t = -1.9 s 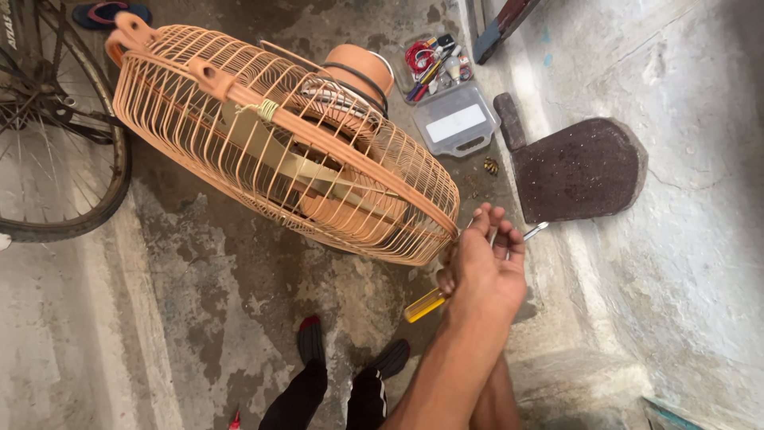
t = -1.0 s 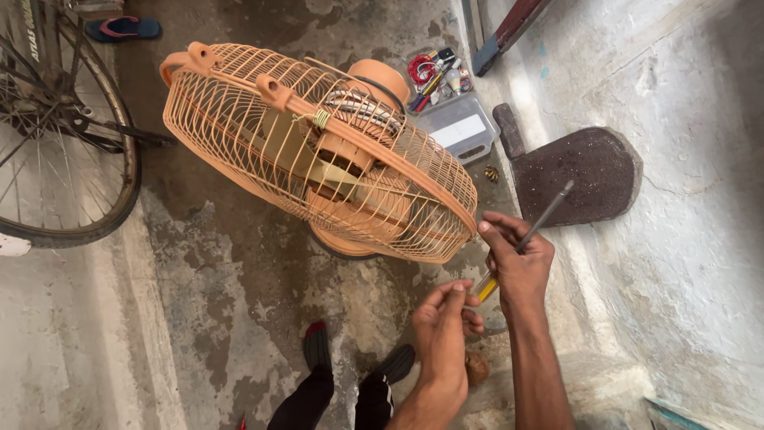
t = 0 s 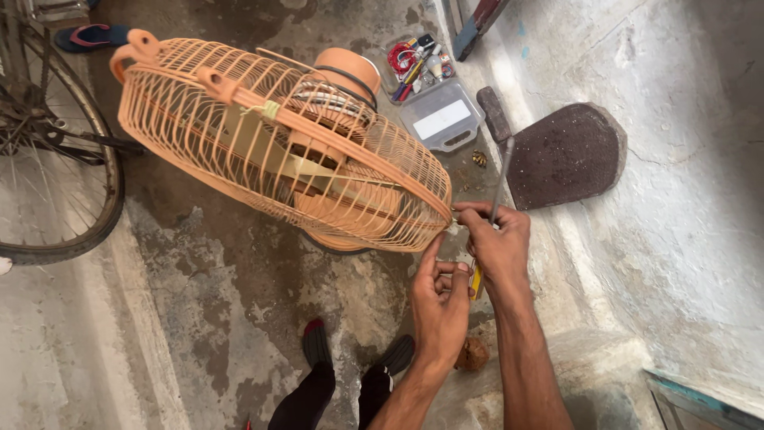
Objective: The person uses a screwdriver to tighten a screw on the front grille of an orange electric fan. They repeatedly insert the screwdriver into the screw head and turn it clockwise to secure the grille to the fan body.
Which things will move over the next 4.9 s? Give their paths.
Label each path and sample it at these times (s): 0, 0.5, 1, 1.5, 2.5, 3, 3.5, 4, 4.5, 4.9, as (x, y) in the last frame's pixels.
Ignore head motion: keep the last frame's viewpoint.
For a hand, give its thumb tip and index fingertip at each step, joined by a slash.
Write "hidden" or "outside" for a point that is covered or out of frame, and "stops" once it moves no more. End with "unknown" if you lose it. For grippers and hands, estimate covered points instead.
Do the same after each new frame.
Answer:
yellow-handled screwdriver: (492, 220) (480, 207) (485, 201) (495, 217) (497, 225) (494, 230) (491, 232) stops
left hand: (466, 269)/(441, 234) (494, 285)/(430, 240) (438, 262)/(435, 236) (457, 248)/(443, 214) (456, 257)/(441, 223) (465, 267)/(449, 229) (451, 259)/(444, 227) (438, 227)/(438, 227) (439, 228)/(435, 239) (443, 235)/(443, 238)
right hand: (465, 215)/(459, 207) (468, 217)/(459, 210) (455, 208)/(459, 192) (467, 213)/(478, 210) (463, 219)/(480, 207) (463, 229)/(477, 215) (460, 228)/(473, 217) (456, 227)/(467, 214) (456, 227)/(465, 206) (456, 229)/(455, 223)

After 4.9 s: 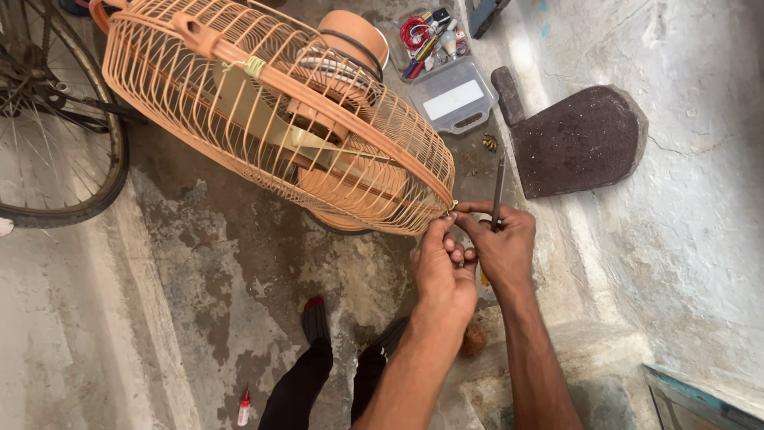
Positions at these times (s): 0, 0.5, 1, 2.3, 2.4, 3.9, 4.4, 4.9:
orange electric fan: (296, 115) (303, 118) (319, 121) (321, 126) (322, 127) (306, 122) (303, 119) (326, 123)
yellow-handled screwdriver: (494, 221) (488, 222) (493, 239) (475, 247) (479, 246) (486, 225) (497, 220) (513, 237)
left hand: (447, 221)/(448, 224) (448, 216)/(443, 226) (445, 253)/(446, 223) (488, 255)/(488, 239) (480, 256)/(479, 233) (462, 213)/(453, 217) (457, 214)/(450, 209) (433, 273)/(433, 264)
right hand: (461, 215)/(460, 209) (461, 215)/(461, 205) (454, 224)/(465, 219) (464, 235)/(468, 223) (469, 233)/(470, 221) (461, 213)/(455, 217) (465, 207)/(462, 212) (478, 217)/(481, 214)

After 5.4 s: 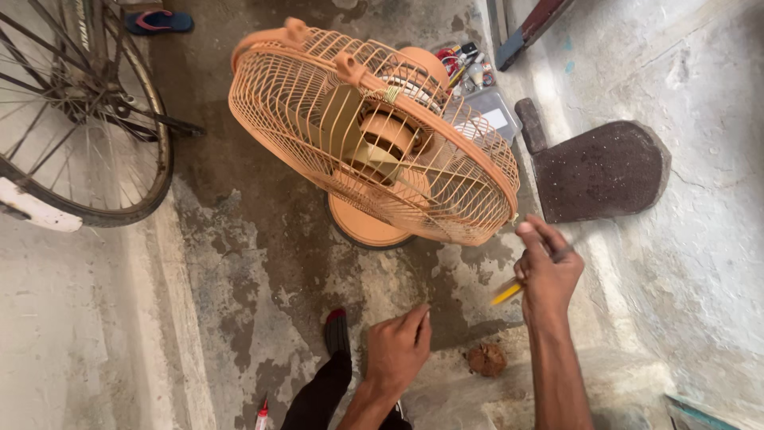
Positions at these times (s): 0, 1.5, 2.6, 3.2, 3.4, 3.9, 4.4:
orange electric fan: (380, 141) (380, 141) (374, 146) (382, 155) (382, 152) (387, 150) (384, 158)
yellow-handled screwdriver: (531, 275) (536, 243) (395, 120) (411, 97) (413, 93) (422, 103) (417, 120)
left hand: (426, 316)/(426, 303) (309, 325)/(310, 317) (328, 96)/(340, 44) (348, 80)/(349, 63) (343, 83)/(349, 71) (347, 95)/(348, 88) (345, 105)/(354, 97)
right hand: (524, 230)/(523, 226) (512, 217)/(508, 217) (366, 100)/(370, 84) (375, 101)/(392, 86) (377, 102)/(390, 89) (377, 110)/(389, 91) (376, 126)/(385, 111)

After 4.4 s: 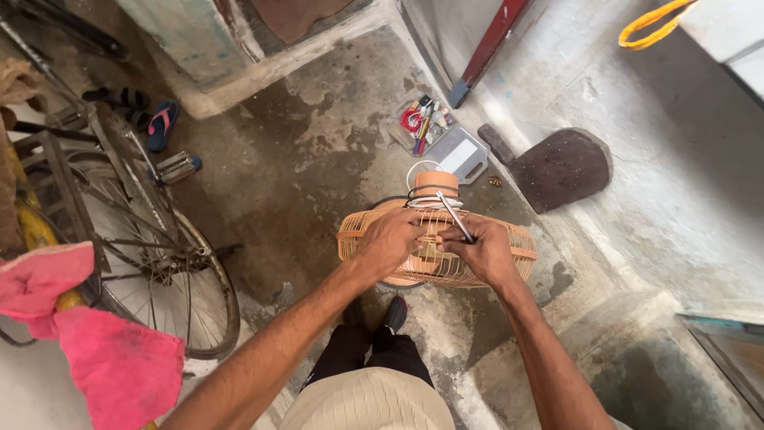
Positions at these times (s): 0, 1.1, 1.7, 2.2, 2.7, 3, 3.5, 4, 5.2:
yellow-handled screwdriver: (468, 236) (478, 249) (516, 206) (561, 132) (635, 66) (637, 24) (636, 4) outside (490, 214)
left hand: (422, 245)/(424, 236) (441, 248)/(423, 230) (445, 195)/(413, 182) (502, 70)/(507, 94) outside/(594, 29) (555, 7)/(551, 37) (492, 42)/(500, 62) (462, 46)/(475, 63) (437, 207)/(438, 203)
right hand: (442, 248)/(444, 235) (455, 253)/(451, 236) (513, 183)/(492, 187) (547, 114)/(541, 117) (633, 54)/(632, 46) (634, 16)/(634, 11) (631, 11)/(637, 9) (630, 16)/(661, 1) (456, 217)/(454, 213)

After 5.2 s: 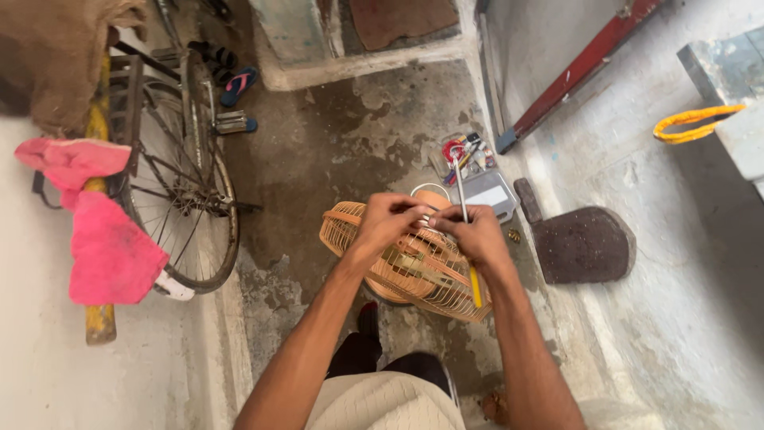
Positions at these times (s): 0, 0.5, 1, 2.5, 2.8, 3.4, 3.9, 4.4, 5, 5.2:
yellow-handled screwdriver: (467, 229) (434, 257) (429, 254) (417, 241) (416, 239) (407, 235) (419, 240) (455, 261) (443, 263) (446, 270)
left hand: (419, 209)/(422, 207) (371, 240)/(364, 209) (378, 246)/(374, 213) (379, 247)/(355, 229) (384, 247)/(358, 229) (395, 249)/(359, 234) (392, 248)/(360, 233) (391, 248)/(358, 232) (391, 248)/(359, 233) (394, 247)/(363, 227)
right hand: (434, 224)/(434, 220) (411, 249)/(412, 241) (407, 253)/(410, 245) (392, 249)/(390, 242) (390, 249)/(389, 237) (389, 244)/(386, 237) (408, 244)/(395, 228) (433, 264)/(428, 252) (420, 260)/(418, 259) (423, 258)/(416, 268)

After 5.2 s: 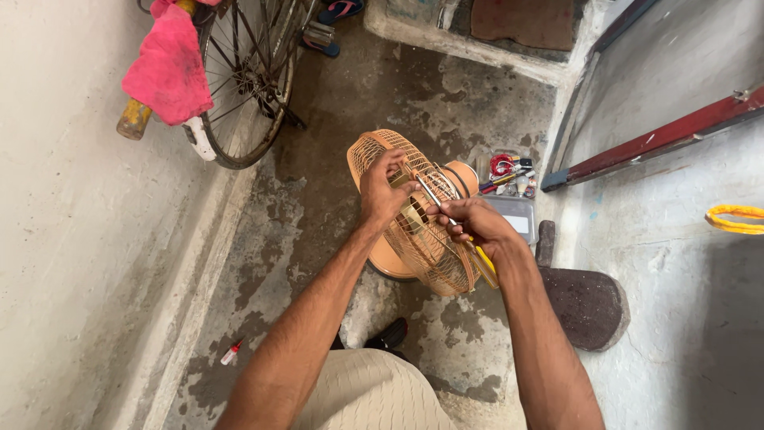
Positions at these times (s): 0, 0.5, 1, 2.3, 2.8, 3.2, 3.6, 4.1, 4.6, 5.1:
yellow-handled screwdriver: (457, 229) (463, 236) (468, 225) (463, 236) (471, 228) (464, 234) (476, 229) (467, 236) (476, 232) (475, 232)
left hand: (422, 185)/(406, 152) (425, 195)/(427, 183) (426, 185)/(408, 140) (429, 188)/(408, 144) (430, 185)/(410, 148) (429, 187)/(411, 152) (431, 189)/(412, 154) (430, 189)/(414, 157) (430, 191)/(415, 149) (432, 193)/(416, 149)
right hand: (443, 207)/(431, 213) (446, 208)/(438, 209) (473, 247)/(472, 231) (482, 244)/(469, 250) (482, 249)/(490, 245) (478, 242)/(473, 257) (485, 247)/(494, 239) (478, 252)/(480, 252) (488, 247)/(494, 242) (484, 257)/(493, 245)

